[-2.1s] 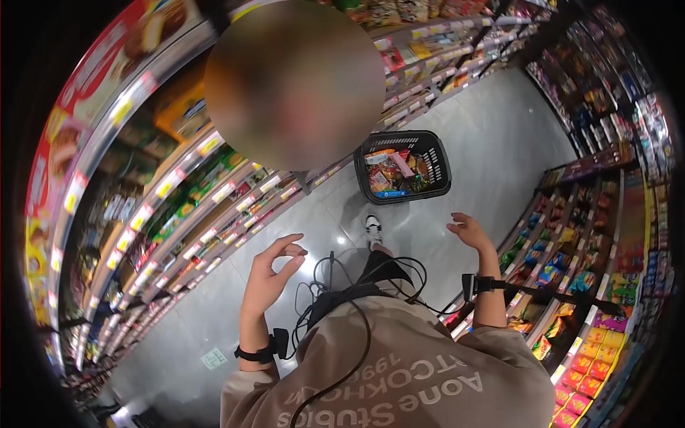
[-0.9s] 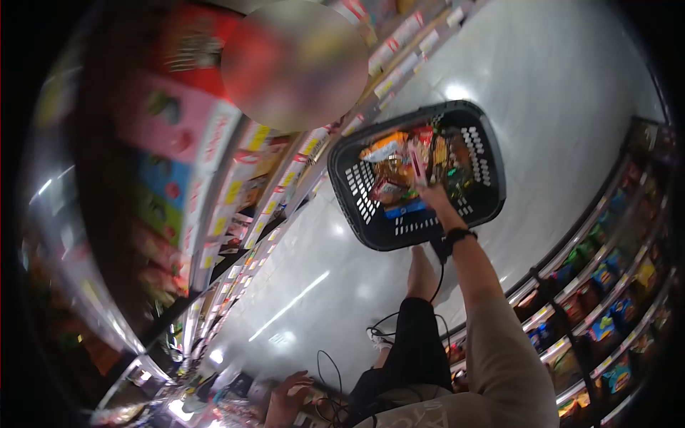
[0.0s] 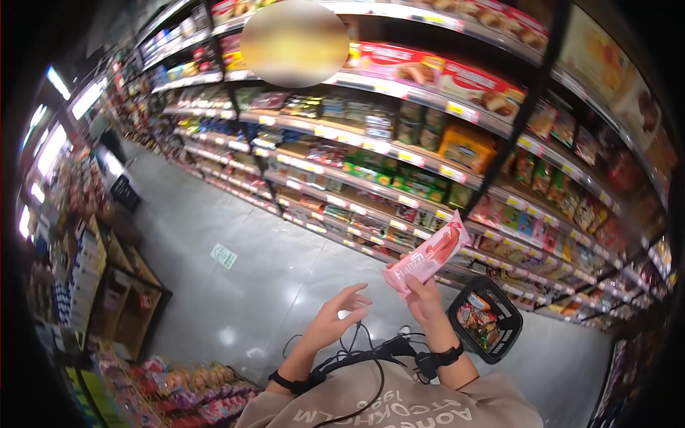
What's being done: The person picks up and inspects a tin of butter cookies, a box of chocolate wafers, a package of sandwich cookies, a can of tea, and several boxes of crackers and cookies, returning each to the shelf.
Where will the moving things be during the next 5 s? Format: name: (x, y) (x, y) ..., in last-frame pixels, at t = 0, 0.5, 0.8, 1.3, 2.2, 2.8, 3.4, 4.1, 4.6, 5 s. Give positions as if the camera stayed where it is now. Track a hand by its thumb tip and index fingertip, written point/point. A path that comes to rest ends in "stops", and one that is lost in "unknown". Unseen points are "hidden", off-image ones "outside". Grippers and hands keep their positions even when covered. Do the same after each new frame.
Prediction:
pink Franzzi cookie pack: (428, 255) (311, 262) (280, 237) (256, 207) (226, 166) (212, 160) (228, 142) (265, 108) (265, 109) (271, 109)
left hand: (366, 312)/(366, 287) (275, 282)/(267, 267) (243, 245)/(239, 232) (222, 210)/(220, 204) (198, 160)/(200, 156) (187, 157)/(189, 154) (204, 136)/(205, 134) (246, 102)/(245, 97) (249, 102)/(248, 95) (265, 93)/(267, 90)
right hand: (407, 280)/(404, 259) (320, 266)/(319, 237) (303, 220)/(298, 214) (270, 185)/(267, 185) (237, 151)/(242, 149) (219, 146)/(222, 146) (237, 128)/(240, 129) (277, 101)/(281, 98) stops

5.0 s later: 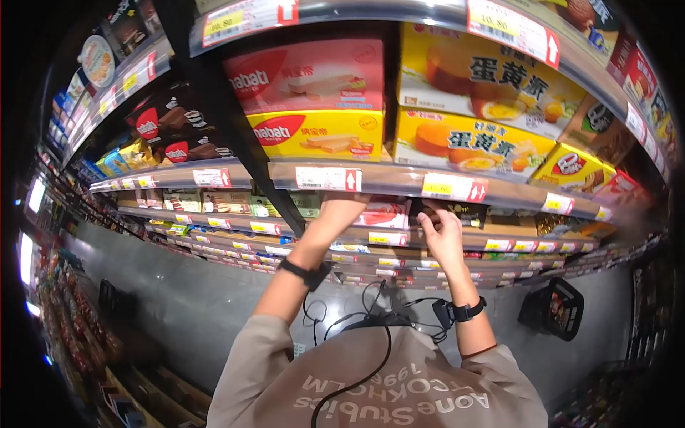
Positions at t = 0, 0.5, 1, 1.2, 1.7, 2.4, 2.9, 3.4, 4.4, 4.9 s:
left hand: (372, 189)/(365, 175) (368, 187)/(364, 179) (378, 200)/(373, 189) (395, 289)/(402, 269) (367, 332)/(358, 330) (506, 331)/(502, 331) (527, 312)/(525, 312) (533, 315)/(528, 314) (560, 330)/(557, 333) (634, 291)/(630, 275)
right hand: (422, 217)/(426, 207) (485, 278)/(487, 272) (487, 319)/(489, 313) (494, 346)/(494, 341) (479, 417)/(475, 416) outside (544, 404)/(541, 403) (574, 345)/(571, 345) (561, 315)/(557, 321) (585, 323)/(582, 324)

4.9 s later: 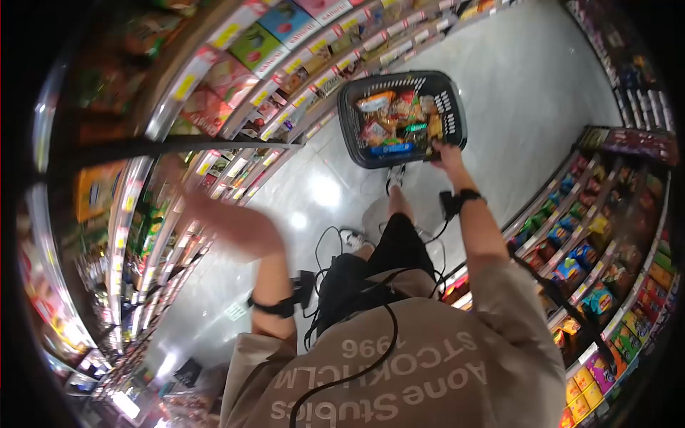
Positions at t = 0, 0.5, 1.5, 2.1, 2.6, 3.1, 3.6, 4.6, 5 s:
dark brown Franzzi cookie pack: (435, 134) (431, 249) (226, 411) outside (214, 424) (170, 404) (152, 388) (122, 337) (108, 326)
left hand: (187, 246)/(155, 176) (450, 299)/(474, 266) (232, 410)/(209, 398) outside/(226, 422) (230, 421)/(221, 416) (185, 406)/(178, 402) (163, 389)/(159, 390) (124, 344)/(121, 335) (111, 335)/(106, 324)
right hand: (433, 140)/(434, 140) (429, 243)/(436, 246) (248, 395)/(227, 378) (215, 421)/(207, 412) (206, 408)/(201, 401) (161, 389)/(158, 384) (145, 368)/(143, 373) (118, 327)/(113, 320) (102, 321)/(97, 312)

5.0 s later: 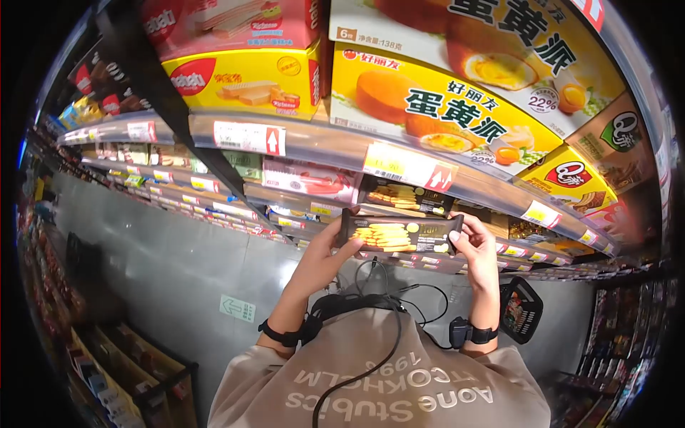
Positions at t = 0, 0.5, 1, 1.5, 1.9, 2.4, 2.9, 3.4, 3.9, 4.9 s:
dark brown Franzzi cookie pack: (399, 234) (409, 224) (410, 205) (409, 208) (409, 211) (420, 214) (400, 205) (400, 205) hidden hidden
left hand: (361, 242)/(359, 212) (369, 219)/(371, 191) (373, 198)/(373, 176) (374, 200)/(370, 189) (376, 204)/(370, 191) (384, 212)/(381, 191) (436, 302)/(445, 298) (508, 359)/(511, 358) (537, 390)/(539, 389) (586, 325)/(586, 323)
right hand: (451, 235)/(452, 216) (452, 233)/(461, 215) (454, 212)/(461, 205) (447, 219)/(455, 213) (446, 218)/(453, 214) (471, 223)/(473, 220) (461, 310)/(458, 306) (430, 407)/(426, 406) (439, 418)/(437, 414) (508, 391)/(506, 389)

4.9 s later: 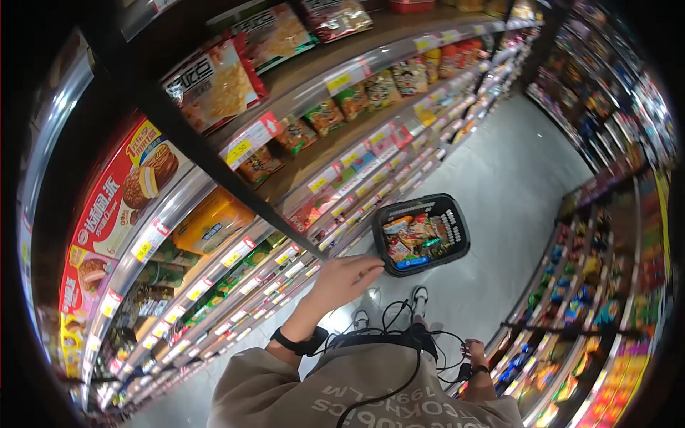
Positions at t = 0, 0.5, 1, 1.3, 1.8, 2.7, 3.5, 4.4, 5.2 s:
red and white cracker pack: (399, 253) (399, 253) (399, 253) (397, 248) (427, 232) (348, 377) (347, 424) (352, 407) (387, 402)
left hand: (381, 274)/(382, 268) (401, 234)/(400, 230) (402, 263)/(400, 264) (405, 272)/(402, 270) (425, 260)/(419, 255) (341, 386)/(326, 372) outside/(308, 419) (314, 420)/(320, 403) outside/(357, 418)
right hand: (469, 341)/(464, 339) (439, 243)/(438, 247) (406, 251)/(408, 241) (403, 250)/(404, 240) (427, 230)/(431, 226) (377, 373)/(351, 348) outside/(349, 387) (378, 407)/(359, 367) (435, 391)/(376, 371)

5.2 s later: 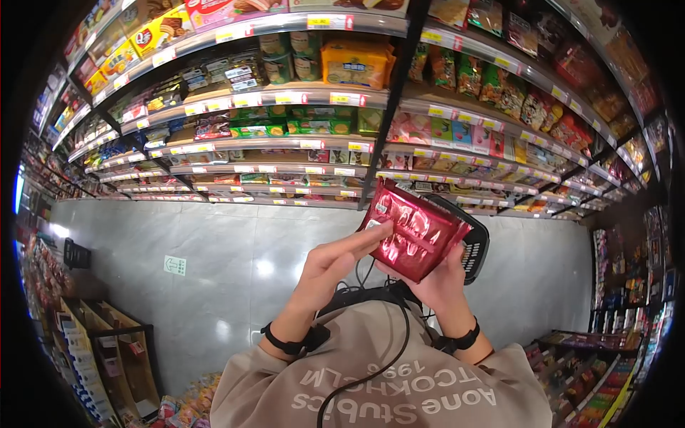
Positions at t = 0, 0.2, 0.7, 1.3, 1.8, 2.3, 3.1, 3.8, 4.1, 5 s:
red and white cracker pack: (413, 231) (430, 240) (432, 254) (420, 247) (407, 239) (406, 239) (409, 262) (394, 229) (410, 207) (544, 88)
left hand: (346, 254)/(374, 227) (351, 251)/(363, 231) (388, 269)/(391, 258) (376, 264)/(379, 256) (362, 254)/(366, 250) (359, 249)/(364, 247) (359, 277)/(363, 267) (344, 235)/(348, 238) (391, 250)/(396, 202) (531, 115)/(513, 76)
right hand: (464, 244)/(412, 214) (478, 245)/(436, 221) (474, 253)/(437, 234) (463, 246)/(425, 229) unknown

